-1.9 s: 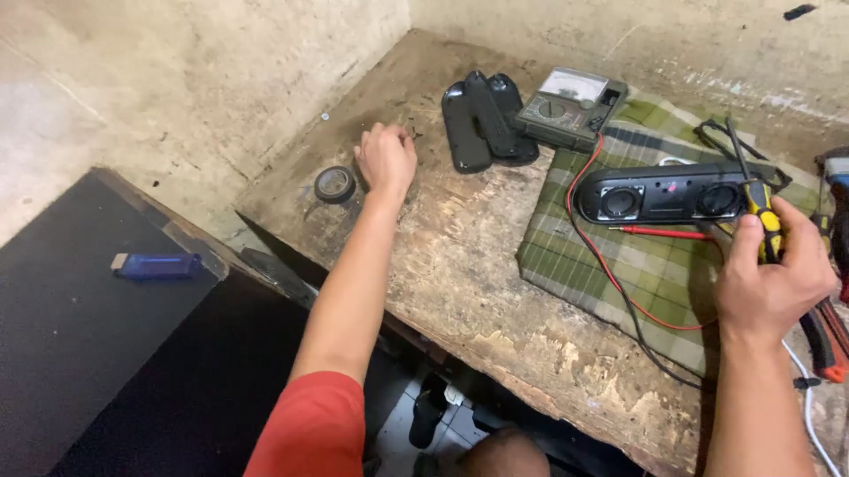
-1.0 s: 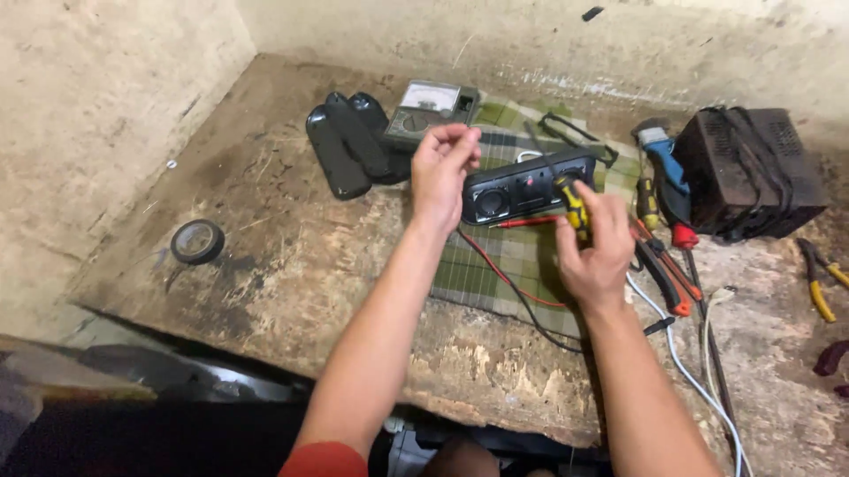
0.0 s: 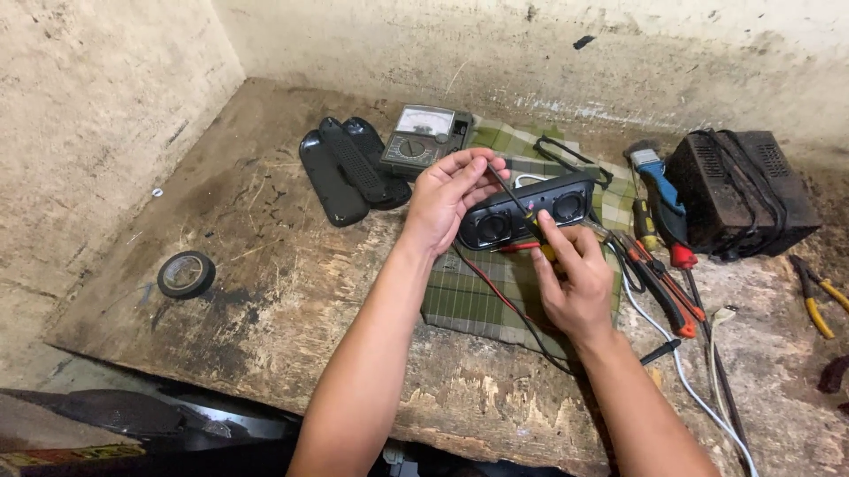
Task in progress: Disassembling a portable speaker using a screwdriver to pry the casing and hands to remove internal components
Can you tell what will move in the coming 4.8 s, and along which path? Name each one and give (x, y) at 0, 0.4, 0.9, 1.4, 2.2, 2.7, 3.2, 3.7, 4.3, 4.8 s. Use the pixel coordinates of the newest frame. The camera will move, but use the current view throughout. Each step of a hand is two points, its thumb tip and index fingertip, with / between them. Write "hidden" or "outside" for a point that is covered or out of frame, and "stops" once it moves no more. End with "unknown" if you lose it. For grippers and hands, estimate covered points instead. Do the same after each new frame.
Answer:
yellow and black screwdriver: (535, 227) (558, 232) (568, 294) (549, 295) (548, 295) (546, 294) (545, 291) (543, 289) (539, 286) (552, 287)
small black screw: (486, 162) (506, 156) hidden hidden hidden hidden hidden hidden hidden hidden
left hand: (482, 160)/(490, 151) (483, 159)/(473, 134) (504, 190)/(507, 185) (500, 190)/(504, 186) (501, 189)/(505, 188) (503, 190)/(505, 189) (506, 190)/(503, 195) stops
right hand: (541, 249)/(545, 219) (556, 250)/(566, 218) (565, 317)/(577, 304) (549, 316)/(559, 303) (547, 317)/(558, 305) (543, 315)/(553, 300) (543, 309)/(554, 292) (548, 308)/(553, 295) (542, 296)/(549, 295) (533, 320)/(572, 298)

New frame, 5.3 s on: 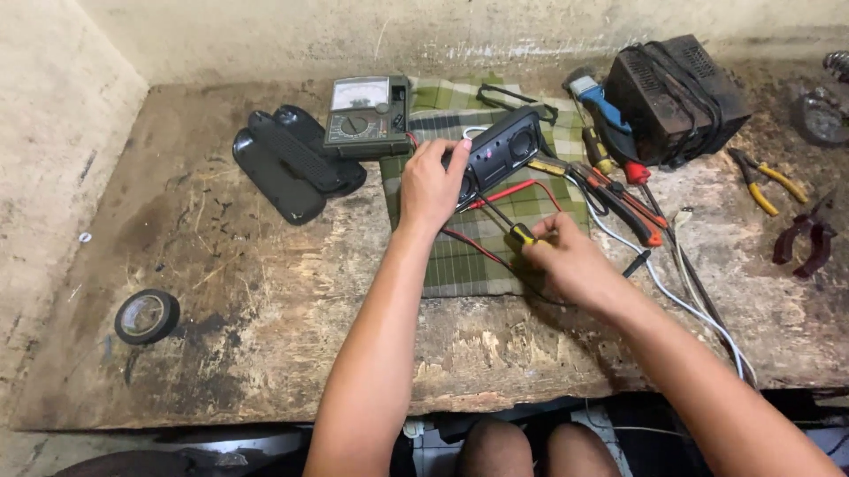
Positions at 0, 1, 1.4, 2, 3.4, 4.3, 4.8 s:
yellow and black screwdriver: (523, 235) (520, 233) (520, 226) (517, 228) (530, 170) (495, 192) (494, 191)
left hand: (467, 145)/(460, 152) (465, 145)/(459, 153) (467, 146)/(458, 154) (467, 145)/(461, 154) (231, 203)/(225, 207) (418, 129)/(419, 110) (425, 130)/(433, 120)
right hand: (521, 256)/(527, 244) (528, 244)/(522, 232) (533, 255)/(526, 235) (523, 249)/(516, 223) (523, 179)/(530, 158) (494, 209)/(494, 177) (497, 206)/(494, 176)

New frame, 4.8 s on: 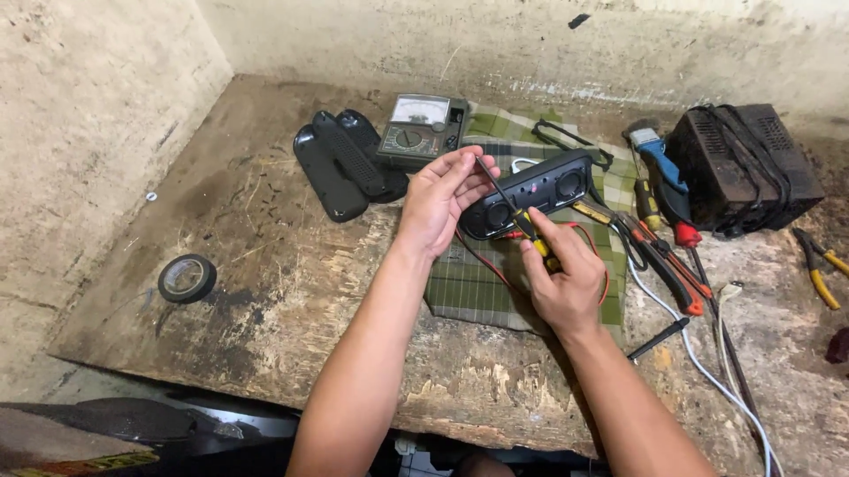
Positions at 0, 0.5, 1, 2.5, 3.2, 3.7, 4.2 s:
yellow and black screwdriver: (527, 227) (530, 231) (571, 224) (528, 261) (529, 257) (530, 260) (520, 269)
small black screw: (475, 156) (481, 167) (509, 154) hidden hidden hidden hidden
left hand: (470, 156)/(480, 147) (475, 161)/(482, 153) (468, 179)/(481, 169) (487, 235)/(482, 183) stops
right hand: (527, 242)/(529, 212) (526, 241)/(530, 213) (570, 247)/(577, 222) (529, 282)/(528, 260) (530, 278)/(527, 254) (566, 266)/(542, 261) (537, 275)/(528, 293)

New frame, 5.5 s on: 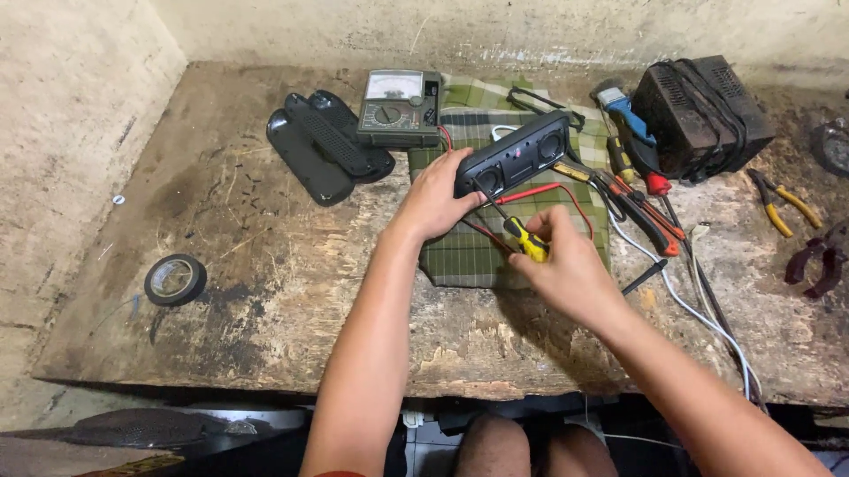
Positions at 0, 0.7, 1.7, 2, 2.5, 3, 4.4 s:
right hand: (509, 266)/(529, 233) (537, 247)/(530, 224) (521, 243)/(526, 225) (536, 214)/(520, 231) (539, 218)/(524, 222) (533, 227)/(517, 219) (533, 223)/(526, 213)

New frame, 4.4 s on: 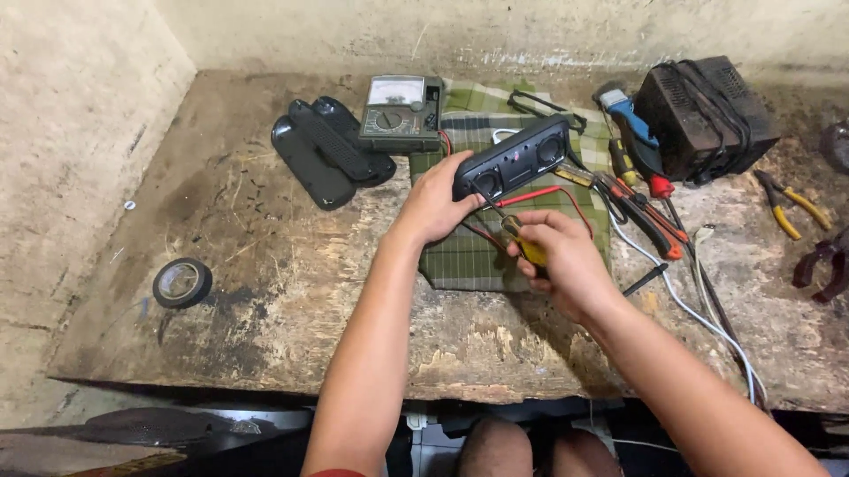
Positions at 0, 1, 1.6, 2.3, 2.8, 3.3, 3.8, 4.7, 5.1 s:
yellow and black screwdriver: (515, 229) (503, 222) (552, 233) (542, 234) (540, 240) (529, 250) (524, 250) (514, 233) (508, 226)
left hand: (479, 204)/(470, 156) (478, 202)/(467, 157) (485, 202)/(469, 156) (481, 159)/(479, 156) (482, 159)/(480, 151) (481, 156)/(482, 157) (475, 153)/(481, 161) (465, 151)/(477, 159) (465, 152)/(479, 157)
right hand: (525, 227)/(520, 217) (507, 242)/(502, 213) (540, 254)/(539, 229) (539, 254)/(535, 236) (546, 252)/(549, 236) (525, 271)/(524, 245) (520, 266)/(518, 245) (517, 249)/(516, 226) (512, 251)/(506, 233)

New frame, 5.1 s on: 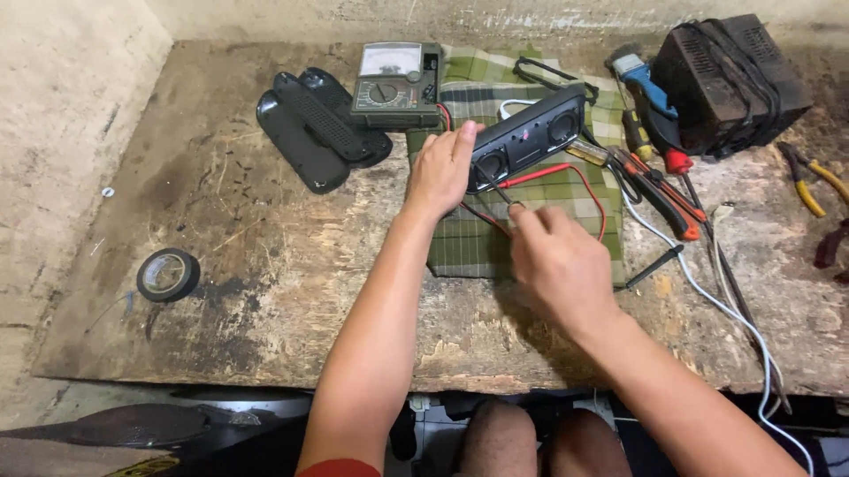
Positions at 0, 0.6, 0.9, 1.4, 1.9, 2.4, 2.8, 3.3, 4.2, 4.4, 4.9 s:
yellow and black screwdriver: (516, 209) (647, 141) (635, 119) (642, 126) (642, 126) (642, 126) (642, 126) (642, 126) hidden hidden hidden
red multimeter probe: (533, 175) (533, 175) (533, 175) (522, 179) (518, 197) (596, 111) (577, 140) (578, 147) (631, 128) (632, 128) (663, 111)
left hand: (468, 126)/(483, 131) (484, 126)/(484, 130) (501, 139)/(478, 129) (503, 143)/(483, 122) (501, 136)/(486, 125) (500, 139)/(485, 126) (501, 141)/(483, 128) (502, 141)/(484, 127) (514, 187)/(503, 126) (524, 192)/(496, 122) (505, 134)/(494, 141)
right hand: (518, 235)/(513, 215) (627, 148)/(647, 119) (617, 130)/(631, 96) (544, 188)/(547, 175) (530, 200)/(541, 192) (605, 151)/(586, 108) (566, 146)/(555, 131) (560, 140)/(546, 134) (602, 118)/(609, 101) (599, 126)/(608, 106) (639, 109)/(636, 81)

